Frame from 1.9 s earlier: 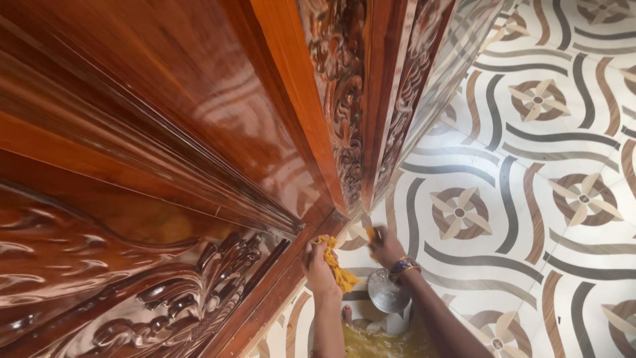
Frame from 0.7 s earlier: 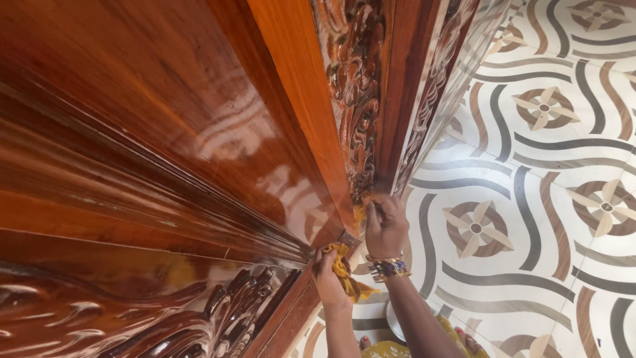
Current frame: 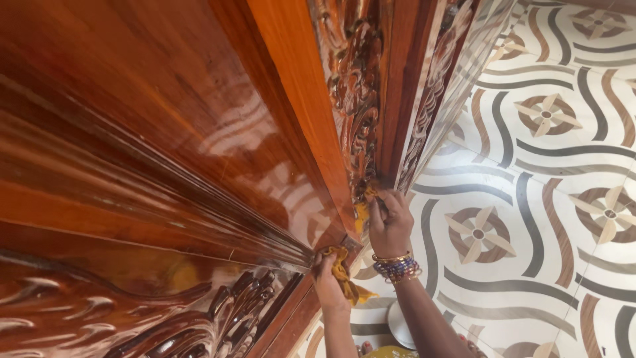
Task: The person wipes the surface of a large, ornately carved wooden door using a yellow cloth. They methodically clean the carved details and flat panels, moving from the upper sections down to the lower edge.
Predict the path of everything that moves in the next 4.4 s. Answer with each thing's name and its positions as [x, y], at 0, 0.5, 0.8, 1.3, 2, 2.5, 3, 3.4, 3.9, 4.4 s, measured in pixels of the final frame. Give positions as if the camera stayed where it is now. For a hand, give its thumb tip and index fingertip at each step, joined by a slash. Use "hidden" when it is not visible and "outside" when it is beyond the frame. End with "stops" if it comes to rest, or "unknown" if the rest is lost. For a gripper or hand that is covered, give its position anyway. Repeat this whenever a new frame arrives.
small yellow cloth: [365, 206] [366, 207] [369, 207] [373, 211] [375, 205] [368, 230] [372, 191] [373, 198] [370, 223] [365, 230]
right hand: [374, 201]/[377, 194] [379, 203]/[374, 190] [381, 204]/[374, 191] [382, 206]/[366, 197] [383, 197]/[387, 187] [378, 228]/[379, 223] [375, 200]/[382, 183] [377, 206]/[381, 198] [375, 213]/[378, 208] [375, 222]/[376, 220]

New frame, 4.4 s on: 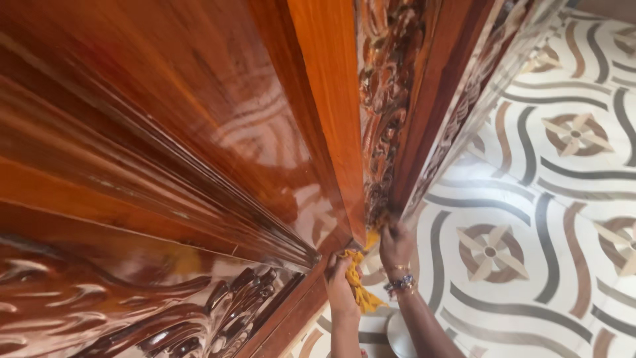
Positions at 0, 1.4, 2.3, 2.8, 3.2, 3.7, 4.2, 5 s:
larger crumpled yellow cloth: [355, 278] [344, 282] [336, 284] [334, 282] [333, 283] [336, 285] [338, 283] [343, 283]
small yellow cloth: [375, 234] [364, 217] [367, 189] [351, 192] [370, 198] [357, 223] [363, 185] [366, 143]
left hand: [348, 260]/[353, 255] [334, 259]/[339, 257] [326, 260]/[332, 258] [325, 263]/[332, 260] [324, 262]/[329, 259] [327, 262]/[333, 259] [329, 262]/[336, 259] [334, 259]/[341, 256]
right hand: [385, 226]/[387, 224] [368, 229]/[363, 218] [371, 205]/[372, 186] [354, 213]/[354, 193] [376, 217]/[377, 199] [368, 227]/[363, 215] [370, 202]/[370, 184] [367, 172]/[366, 152]

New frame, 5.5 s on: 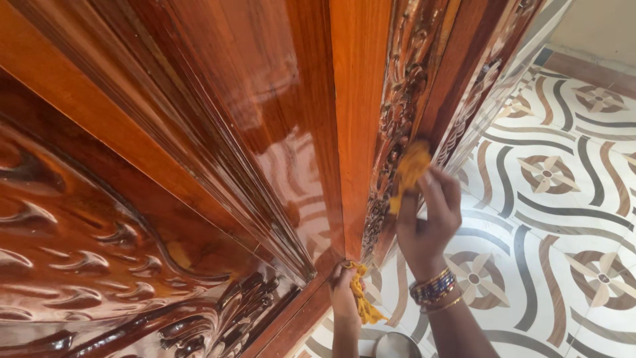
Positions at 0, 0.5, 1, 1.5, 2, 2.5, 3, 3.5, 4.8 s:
larger crumpled yellow cloth: [359, 289] [359, 291] [358, 289] [362, 290] [363, 287] [370, 283] [367, 282] [368, 284] [374, 281]
small yellow cloth: [410, 169] [404, 179] [411, 175] [393, 224] [393, 220] [389, 235] [392, 229] [391, 227] [378, 249]
left hand: [351, 269]/[356, 265] [353, 269]/[358, 265] [351, 268]/[357, 264] [355, 272]/[358, 268] [357, 269]/[361, 265] [364, 264]/[367, 260] [360, 264]/[364, 261] [361, 266]/[365, 261] [366, 262]/[370, 259]
right hand: [416, 193]/[418, 175] [406, 195]/[402, 184] [404, 197]/[409, 181] [390, 236]/[393, 231] [393, 235]/[394, 220] [393, 237]/[395, 235] [398, 233]/[399, 224] [392, 235]/[392, 231] [379, 246]/[383, 246]

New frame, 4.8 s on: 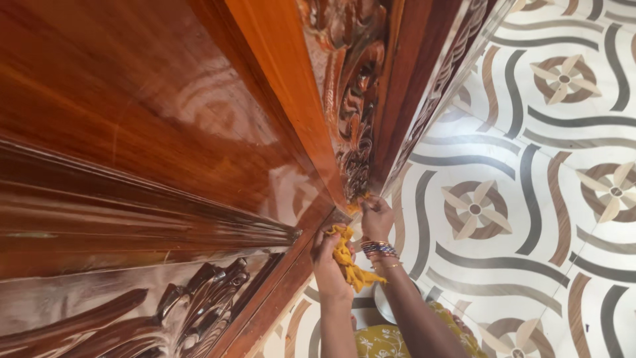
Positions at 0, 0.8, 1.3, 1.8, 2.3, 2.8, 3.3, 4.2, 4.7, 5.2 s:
small yellow cloth: [361, 203] [354, 201] [358, 197] [356, 194] [358, 190] [361, 190] [366, 177] [361, 187] [363, 182] [361, 195]
right hand: [361, 200]/[366, 199] [354, 203]/[358, 204] [357, 197]/[362, 197] [359, 198]/[362, 199] [357, 197]/[358, 197] [362, 198]/[362, 196] [367, 186]/[371, 179] [364, 196]/[368, 188] [366, 186]/[370, 182] [367, 189]/[369, 192]

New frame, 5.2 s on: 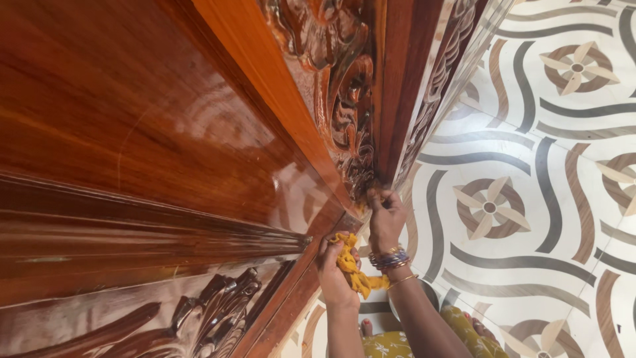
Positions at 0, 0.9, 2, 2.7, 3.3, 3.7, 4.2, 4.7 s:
small yellow cloth: [366, 200] [368, 203] [370, 213] [364, 207] [366, 208] [363, 216] [368, 213] [369, 210]
right hand: [371, 194]/[373, 197] [373, 201]/[373, 198] [376, 219]/[378, 211] [369, 207]/[372, 203] [374, 205]/[376, 204] [370, 217]/[371, 211] [372, 219]/[374, 209] [375, 200]/[375, 198]

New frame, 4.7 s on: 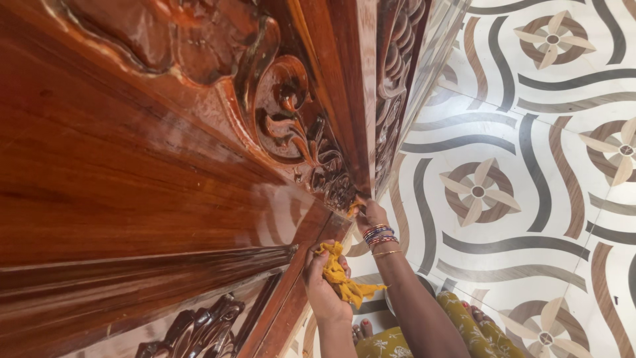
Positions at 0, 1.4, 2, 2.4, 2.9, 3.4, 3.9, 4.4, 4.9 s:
larger crumpled yellow cloth: [338, 274] [334, 272] [341, 268] [337, 276] [345, 275] [414, 325] [381, 348] outside outside
small yellow cloth: [354, 208] [352, 202] [343, 199] [356, 212] [356, 208] [395, 206] [401, 261] [412, 272] [371, 264]
left hand: [324, 255]/[329, 246] [320, 254]/[326, 243] [325, 248]/[331, 238] [322, 257]/[329, 247] [331, 252]/[336, 244] [407, 301]/[390, 314] outside outside [259, 357]/[271, 343]
right hand: [359, 197]/[358, 194] [358, 202]/[360, 207] [350, 191]/[346, 194] [361, 211]/[360, 210] [361, 213]/[360, 207] [398, 214]/[398, 206] [405, 261]/[404, 257] [416, 270]/[412, 265] [379, 262]/[374, 256]

